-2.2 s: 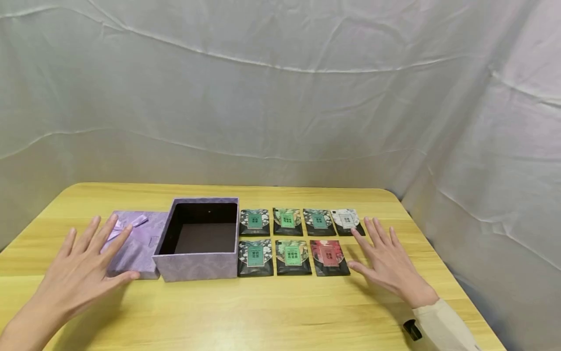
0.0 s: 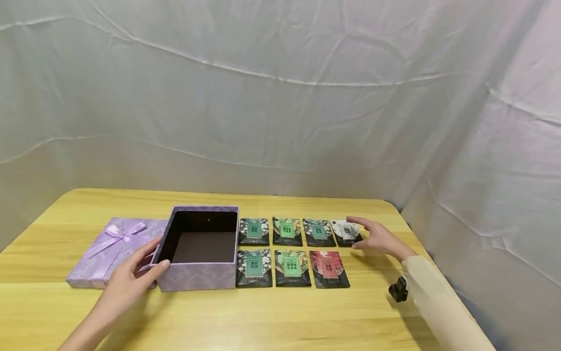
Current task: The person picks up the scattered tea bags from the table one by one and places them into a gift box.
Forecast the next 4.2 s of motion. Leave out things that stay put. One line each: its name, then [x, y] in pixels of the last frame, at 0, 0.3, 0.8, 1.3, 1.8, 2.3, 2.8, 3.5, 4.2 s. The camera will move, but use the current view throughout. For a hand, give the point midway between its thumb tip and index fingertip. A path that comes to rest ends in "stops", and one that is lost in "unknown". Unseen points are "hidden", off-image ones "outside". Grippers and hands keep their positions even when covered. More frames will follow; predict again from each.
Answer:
white and black tea bag: [347, 233] [346, 233] [347, 232] [350, 233] [343, 232] [327, 233] [312, 235] [294, 233] [268, 231]
right hand: [351, 232] [350, 232] [349, 234] [351, 235] [344, 230] [328, 234] [313, 236] [295, 236] [271, 230]

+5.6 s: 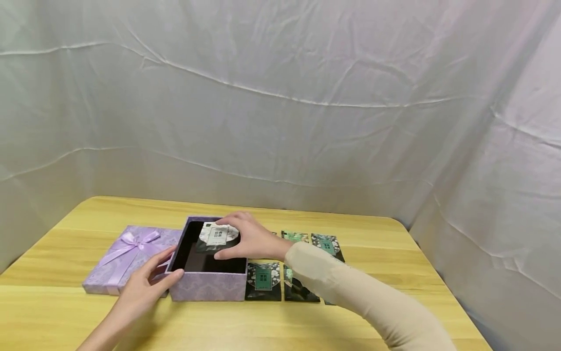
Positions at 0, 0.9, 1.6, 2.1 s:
white and black tea bag: hidden [208, 247] [209, 261] [209, 261]

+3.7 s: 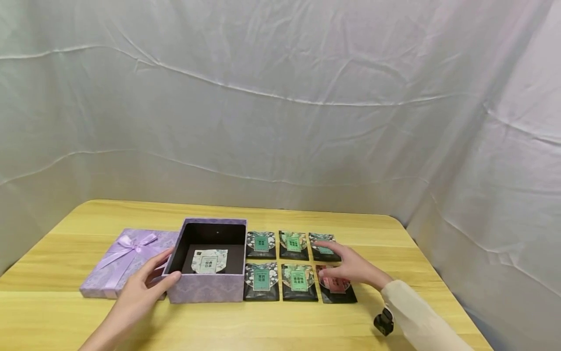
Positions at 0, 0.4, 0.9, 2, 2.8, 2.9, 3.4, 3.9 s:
red and black tea bag: [337, 287] [337, 287] [337, 287] [334, 282] [329, 270] [326, 268] [300, 256] [284, 241]
right hand: [318, 257] [329, 269] [335, 278] [337, 281] [331, 269] [329, 268] [304, 255] [288, 240]

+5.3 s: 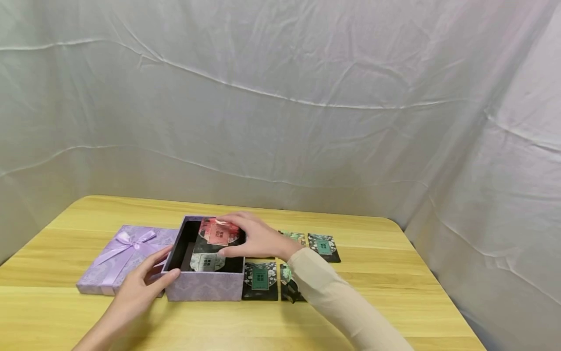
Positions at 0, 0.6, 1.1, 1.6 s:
red and black tea bag: [218, 236] [212, 235] [209, 242] [212, 249]
right hand: [219, 234] [212, 234] [208, 241] [208, 242]

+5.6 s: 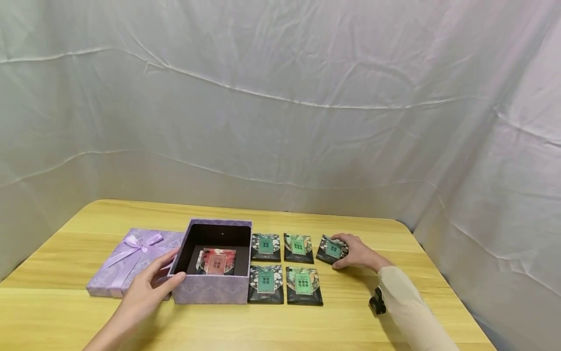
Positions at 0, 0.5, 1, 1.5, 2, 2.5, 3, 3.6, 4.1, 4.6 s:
teal and black tea bag: [332, 250] [331, 247] [323, 247] [312, 247] [303, 250] [294, 257] [272, 251] [242, 244] [223, 241] [221, 239]
right hand: [333, 251] [332, 247] [325, 246] [314, 248] [305, 250] [295, 259] [274, 252] [243, 244] [223, 243] [221, 241]

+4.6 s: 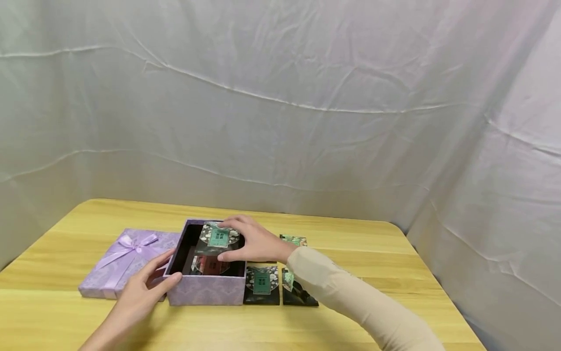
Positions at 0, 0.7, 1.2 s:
teal and black tea bag: [218, 240] [211, 249] [213, 262]
right hand: [218, 242] [212, 251] [211, 252]

